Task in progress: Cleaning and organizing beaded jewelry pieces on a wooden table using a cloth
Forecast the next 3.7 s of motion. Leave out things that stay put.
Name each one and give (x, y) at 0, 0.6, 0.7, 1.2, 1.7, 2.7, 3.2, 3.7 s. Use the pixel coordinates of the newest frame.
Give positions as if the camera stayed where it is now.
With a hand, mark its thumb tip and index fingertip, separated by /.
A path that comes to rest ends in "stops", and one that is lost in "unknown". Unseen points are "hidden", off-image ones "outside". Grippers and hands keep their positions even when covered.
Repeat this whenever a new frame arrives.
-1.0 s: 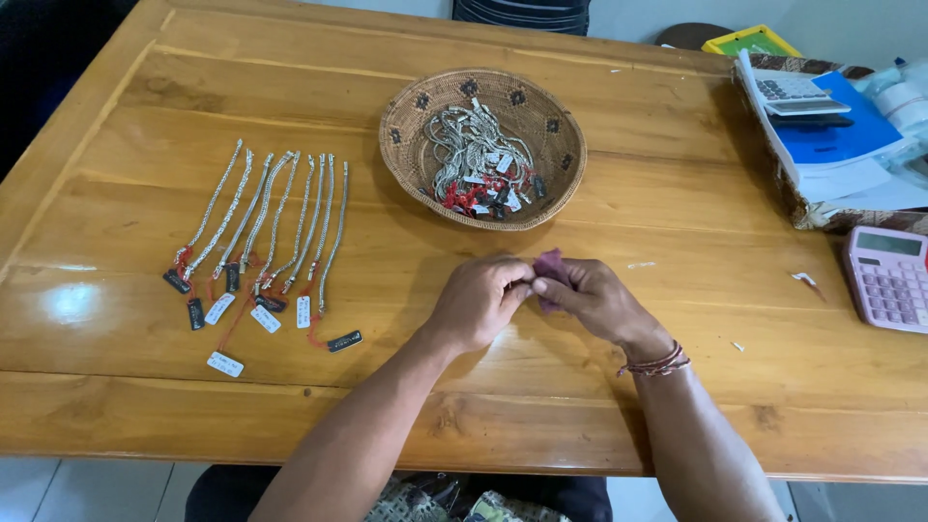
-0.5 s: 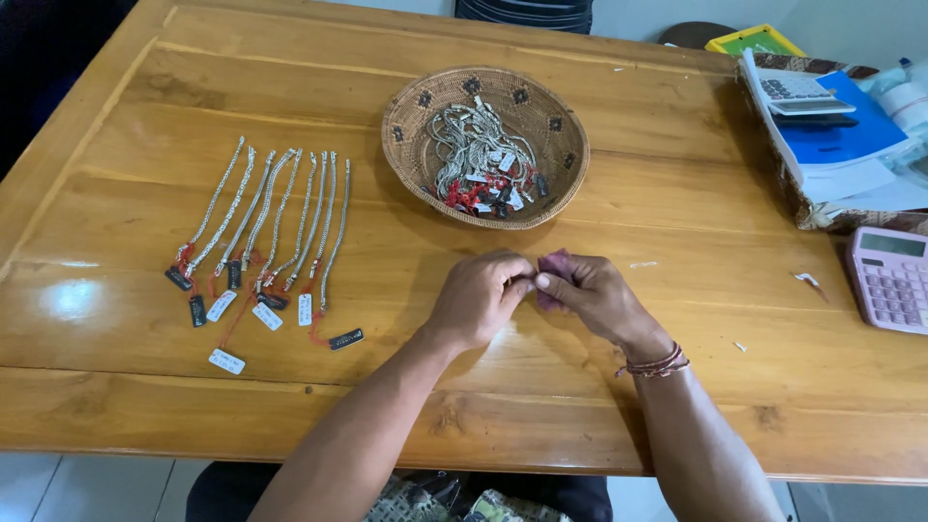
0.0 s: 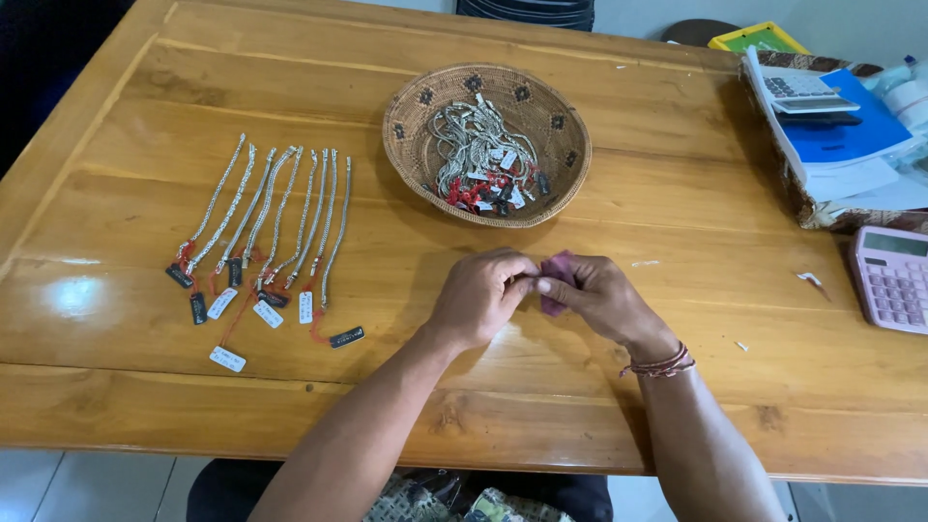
purple polishing cloth: (557, 277) (556, 277) (557, 276) (558, 280) (551, 285) (581, 266) (559, 290) (548, 290)
right hand: (532, 280)/(550, 296) (543, 270)/(545, 293) (537, 273)/(544, 290) (540, 280)/(546, 299) (539, 280)/(542, 305) (586, 253)/(565, 251) (552, 291)/(548, 284) (542, 281)/(544, 303)

